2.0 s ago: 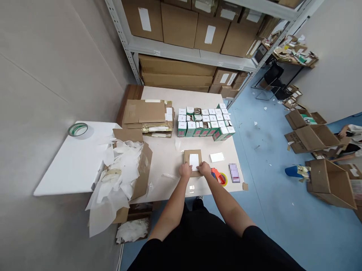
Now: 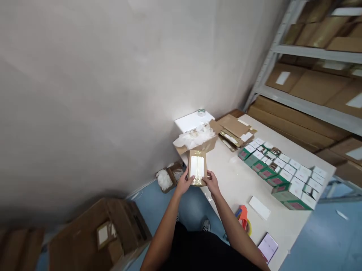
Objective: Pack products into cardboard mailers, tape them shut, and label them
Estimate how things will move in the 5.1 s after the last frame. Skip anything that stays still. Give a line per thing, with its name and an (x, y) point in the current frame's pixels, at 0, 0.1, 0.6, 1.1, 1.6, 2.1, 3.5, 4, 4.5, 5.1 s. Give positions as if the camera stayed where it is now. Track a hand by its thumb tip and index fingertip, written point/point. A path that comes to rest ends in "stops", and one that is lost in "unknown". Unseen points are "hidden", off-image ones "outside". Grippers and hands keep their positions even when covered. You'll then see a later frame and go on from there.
white shipping label: (197, 168) (180, 175) (74, 251) outside outside hidden hidden hidden hidden hidden
small brown cardboard mailer: (197, 168) (181, 175) (80, 251) outside outside hidden hidden hidden hidden hidden
orange and blue tape dispenser: (244, 220) (244, 220) (244, 220) (244, 220) (244, 220) (244, 220) (244, 220) (244, 220) (244, 220) (253, 204)
left hand: (194, 177)/(189, 166) (180, 184)/(174, 174) (91, 252)/(86, 245) outside outside (79, 218)/(77, 210) unknown
right hand: (203, 177)/(204, 171) (189, 182)/(191, 175) (105, 241)/(109, 230) outside/(59, 262) (34, 267)/(40, 252) (101, 216)/(104, 203) (242, 159)/(247, 156) (247, 163)/(252, 162) (269, 184)/(279, 183) unknown

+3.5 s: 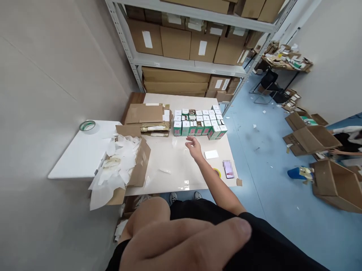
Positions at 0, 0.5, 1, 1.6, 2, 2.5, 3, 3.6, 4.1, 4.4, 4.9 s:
orange and blue tape dispenser: (217, 173) (217, 173) (217, 173) (214, 159) (211, 149) (214, 137) (201, 139) (154, 137) (86, 155) (83, 161) (77, 156)
right hand: (187, 143)/(188, 137) (192, 142)/(194, 137) (212, 141)/(215, 135) unknown

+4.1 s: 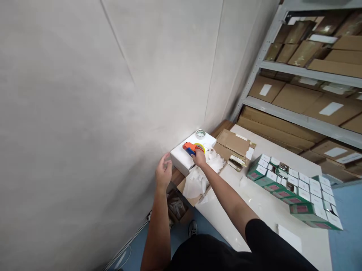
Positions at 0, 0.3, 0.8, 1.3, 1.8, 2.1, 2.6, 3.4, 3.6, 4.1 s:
green and white product box: (308, 213) (308, 213) (308, 213) (308, 213) (308, 213) (304, 203) (290, 198) (256, 198) (250, 207) (252, 210)
left hand: (170, 160)/(168, 153) (164, 165)/(162, 158) (204, 155)/(204, 149) (279, 177)/(280, 169) (317, 194)/(313, 190) (314, 204)/(306, 200) (304, 201)/(298, 199) (259, 199)/(259, 195) (251, 207)/(252, 204) (252, 211)/(262, 207)
right hand: (192, 155)/(193, 151) (187, 156)/(188, 152) (212, 160)/(214, 152) (293, 197)/(298, 190) (340, 214)/(345, 208) (326, 215)/(328, 207) (307, 207)/(305, 201) (269, 204)/(268, 201) (262, 211)/(260, 207) (261, 214)/(263, 214)

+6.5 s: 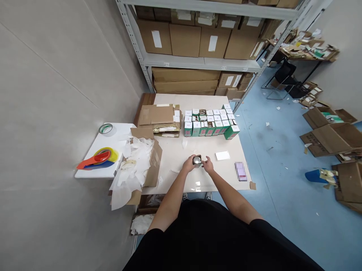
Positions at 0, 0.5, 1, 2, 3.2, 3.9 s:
pale blue tumbler with metal top: (197, 160) (196, 160) (200, 144) (203, 132) (212, 132) (213, 130)
right hand: (203, 161)/(205, 156) (195, 163)/(196, 158) (200, 140)/(204, 135) (207, 143)/(204, 121) (214, 150)/(222, 119) (216, 149)/(226, 117)

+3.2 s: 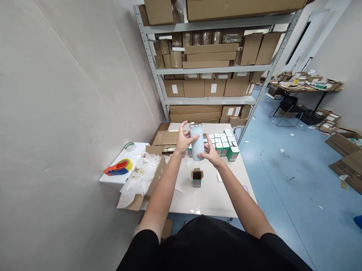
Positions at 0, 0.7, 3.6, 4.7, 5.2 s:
pale blue tumbler with metal top: (197, 142) (198, 141) (197, 177) hidden hidden
left hand: (199, 136)/(186, 121) (199, 134)/(184, 121) (196, 178)/(195, 174) (195, 179)/(198, 176) (196, 181)/(198, 176)
right hand: (197, 154)/(207, 133) (198, 153)/(210, 133) (202, 178)/(202, 177) (202, 180)/(200, 178) (201, 181)/(200, 178)

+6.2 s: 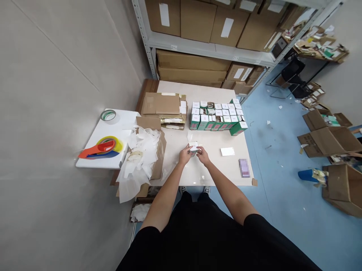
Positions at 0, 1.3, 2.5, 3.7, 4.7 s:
orange and blue tape dispenser: (101, 148) (101, 148) (103, 146) (231, 165) (254, 177)
green and white product box: (193, 148) (183, 143) stops
left hand: (191, 153)/(193, 146) (187, 162)/(183, 155) (72, 195)/(72, 187) (202, 148)/(200, 142) (208, 140)/(207, 133)
right hand: (197, 155)/(196, 148) (201, 159)/(198, 151) (118, 151)/(113, 151) (228, 171)/(226, 167) (220, 140)/(220, 131)

